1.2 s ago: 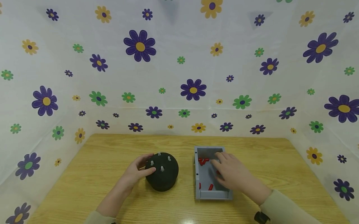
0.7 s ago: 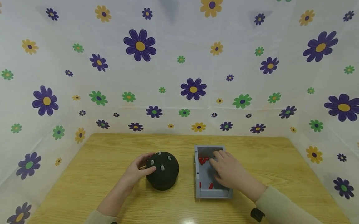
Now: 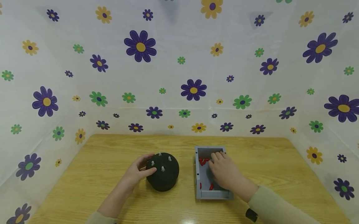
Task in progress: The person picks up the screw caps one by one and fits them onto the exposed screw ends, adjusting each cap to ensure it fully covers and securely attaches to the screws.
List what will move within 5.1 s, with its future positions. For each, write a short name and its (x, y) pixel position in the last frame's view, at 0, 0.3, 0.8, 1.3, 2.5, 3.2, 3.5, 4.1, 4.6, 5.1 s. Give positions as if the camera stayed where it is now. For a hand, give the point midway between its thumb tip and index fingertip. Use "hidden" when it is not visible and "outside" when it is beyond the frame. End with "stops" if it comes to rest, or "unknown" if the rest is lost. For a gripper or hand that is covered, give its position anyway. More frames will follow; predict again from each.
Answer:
right hand: (205, 165) (205, 164) (206, 165) (208, 165) (207, 165) (203, 161) (201, 160) (200, 158) (198, 155) (193, 154)

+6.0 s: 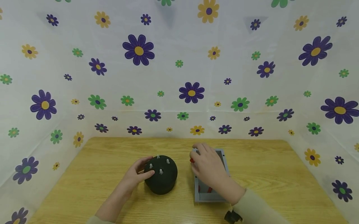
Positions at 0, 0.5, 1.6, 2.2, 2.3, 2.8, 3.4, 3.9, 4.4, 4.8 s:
small red screw cap: (192, 161) (188, 160) (181, 160) (179, 159) (177, 159) (174, 160) (171, 160) (170, 160) stops
right hand: (186, 157) (183, 157) (176, 157) (173, 157) (172, 157) (169, 158) (167, 158) (166, 158) stops

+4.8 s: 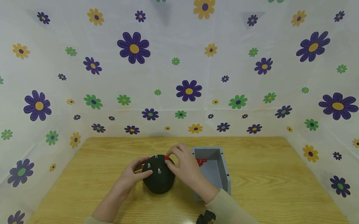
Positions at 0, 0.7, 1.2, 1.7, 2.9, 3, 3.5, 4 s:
right hand: (161, 156) (160, 157) (163, 157) (163, 158) (169, 161) (169, 161) (172, 162) (175, 162)

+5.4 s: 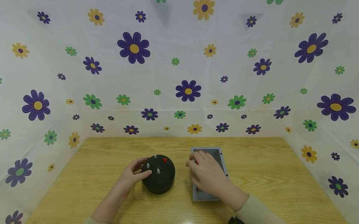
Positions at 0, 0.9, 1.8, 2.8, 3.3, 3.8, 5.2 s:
right hand: (184, 164) (190, 165) (194, 166) (194, 164) (194, 162) stops

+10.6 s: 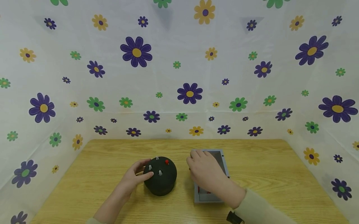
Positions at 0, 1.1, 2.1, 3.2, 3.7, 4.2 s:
right hand: (185, 163) (178, 164) (171, 167) (165, 167) (162, 168) (160, 169)

